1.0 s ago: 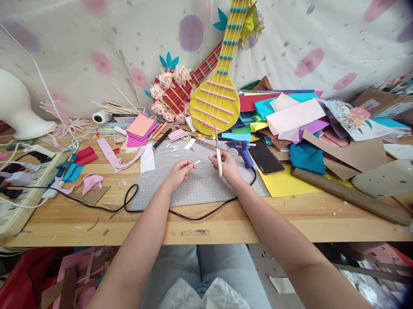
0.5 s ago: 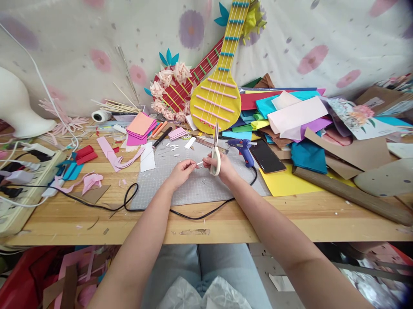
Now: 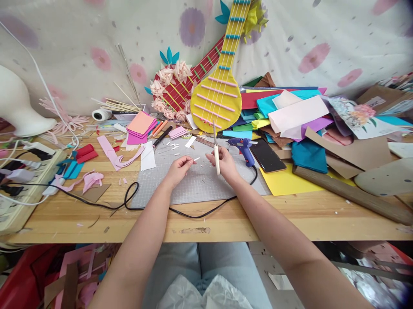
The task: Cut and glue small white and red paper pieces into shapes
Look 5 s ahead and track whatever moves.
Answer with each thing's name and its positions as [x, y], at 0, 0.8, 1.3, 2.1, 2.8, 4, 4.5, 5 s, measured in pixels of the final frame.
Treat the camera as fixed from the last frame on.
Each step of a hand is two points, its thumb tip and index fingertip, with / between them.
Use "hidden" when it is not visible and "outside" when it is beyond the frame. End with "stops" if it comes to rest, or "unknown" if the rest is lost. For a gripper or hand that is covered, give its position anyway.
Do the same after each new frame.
white-handled scissors: [216, 152] [204, 163] stops
right hand: [205, 156]/[213, 155] [202, 166]/[210, 161] stops

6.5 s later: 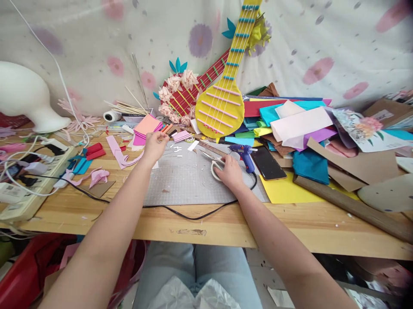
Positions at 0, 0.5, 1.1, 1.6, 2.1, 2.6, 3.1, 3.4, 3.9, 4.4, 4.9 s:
white-handled scissors: [215, 162] [215, 160] [214, 158] [214, 159] [212, 163] [204, 167] stops
right hand: [216, 167]/[221, 161] [216, 166]/[221, 161] [216, 166]/[221, 161] [216, 167]/[221, 161] [216, 168]/[222, 162] [202, 156]/[203, 165] [192, 165]/[189, 163] [192, 165]/[192, 167] [182, 159]/[183, 161] [173, 161]/[169, 163] [175, 160]/[172, 162]

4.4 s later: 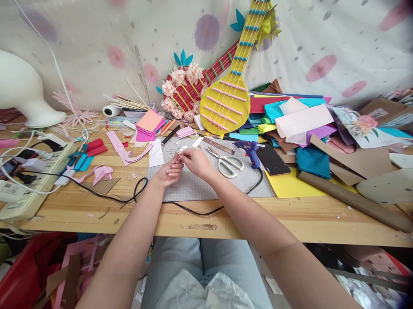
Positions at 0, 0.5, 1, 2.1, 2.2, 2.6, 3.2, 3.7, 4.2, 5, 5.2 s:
left hand: [177, 155]/[176, 162] [178, 155]/[176, 162] [179, 155]/[180, 160] [170, 152]/[165, 147] [168, 151]/[164, 147] [163, 147]/[162, 152] [158, 145]/[161, 158] [172, 154]/[170, 153] [174, 152]/[175, 155] [167, 150]/[173, 160] [168, 151]/[173, 160]
right hand: [181, 156]/[177, 159] [183, 155]/[179, 157] [189, 152]/[186, 154] [206, 148]/[207, 149] [202, 144]/[203, 147] [197, 144]/[193, 139] [197, 162]/[191, 156] [200, 160]/[196, 157] [204, 159]/[199, 158] [207, 161]/[206, 162] [207, 161]/[205, 162]

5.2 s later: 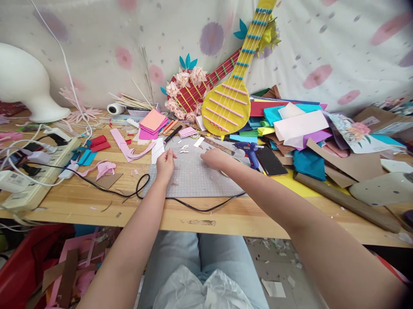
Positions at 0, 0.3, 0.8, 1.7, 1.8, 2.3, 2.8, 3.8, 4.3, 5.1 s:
blue hot glue gun: [249, 149] [249, 149] [249, 149] [249, 149] [249, 149] [249, 149] [249, 149] [224, 152] [213, 158] [211, 158]
white paper rectangle: [199, 142] [199, 142] [199, 142] [199, 142] [194, 142] [189, 147] [196, 158] [196, 158] [192, 159] [192, 158]
left hand: [171, 148]/[175, 158] [174, 149]/[177, 159] [188, 159]/[187, 153] [176, 152]/[175, 154] [175, 152]/[175, 154] [173, 151]/[172, 152] [178, 155]/[179, 156] [187, 161]/[187, 162] stops
right hand: [208, 160]/[206, 161] [212, 158]/[207, 157] [200, 155]/[203, 153] [197, 147]/[197, 141] [196, 145]/[194, 140] [197, 147]/[201, 143] [219, 154]/[221, 156] [219, 156]/[220, 160] [208, 162]/[210, 163] [207, 163]/[209, 162]

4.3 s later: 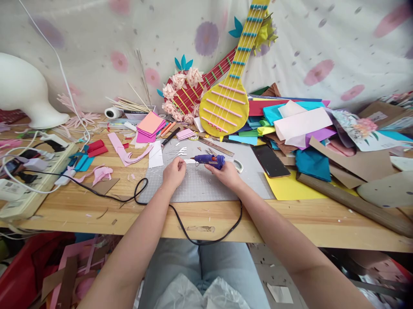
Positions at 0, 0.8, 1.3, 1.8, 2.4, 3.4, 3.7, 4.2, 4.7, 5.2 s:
blue hot glue gun: [210, 160] [209, 160] [209, 160] [209, 161] [234, 149] [243, 150] stops
white paper rectangle: [190, 161] [190, 161] [190, 161] [190, 161] [193, 161] [193, 161] [193, 161] [199, 162] [199, 166] [198, 165]
left hand: [184, 164]/[185, 165] [184, 164]/[185, 166] [184, 163]/[185, 166] [184, 163]/[185, 166] [183, 162]/[184, 164] [173, 157]/[174, 160] [175, 158]/[176, 160] [184, 160]/[184, 163] [186, 164]/[187, 166] [186, 163]/[187, 166]
right hand: [206, 165]/[208, 166] [205, 166]/[207, 165] [205, 165]/[207, 163] [204, 166]/[207, 164] [226, 151]/[227, 158] [199, 157]/[198, 150] [195, 165]/[190, 154] [197, 161]/[196, 159] stops

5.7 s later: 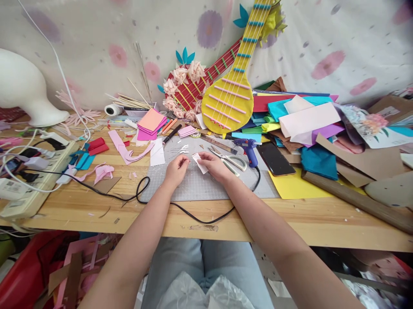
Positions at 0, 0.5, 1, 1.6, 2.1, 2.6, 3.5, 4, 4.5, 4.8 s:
right hand: [197, 161]/[195, 156] [197, 162]/[195, 157] [197, 159]/[195, 157] [198, 150]/[195, 157] [201, 149]/[198, 155] [198, 151]/[199, 157] [196, 155]/[198, 157] stops

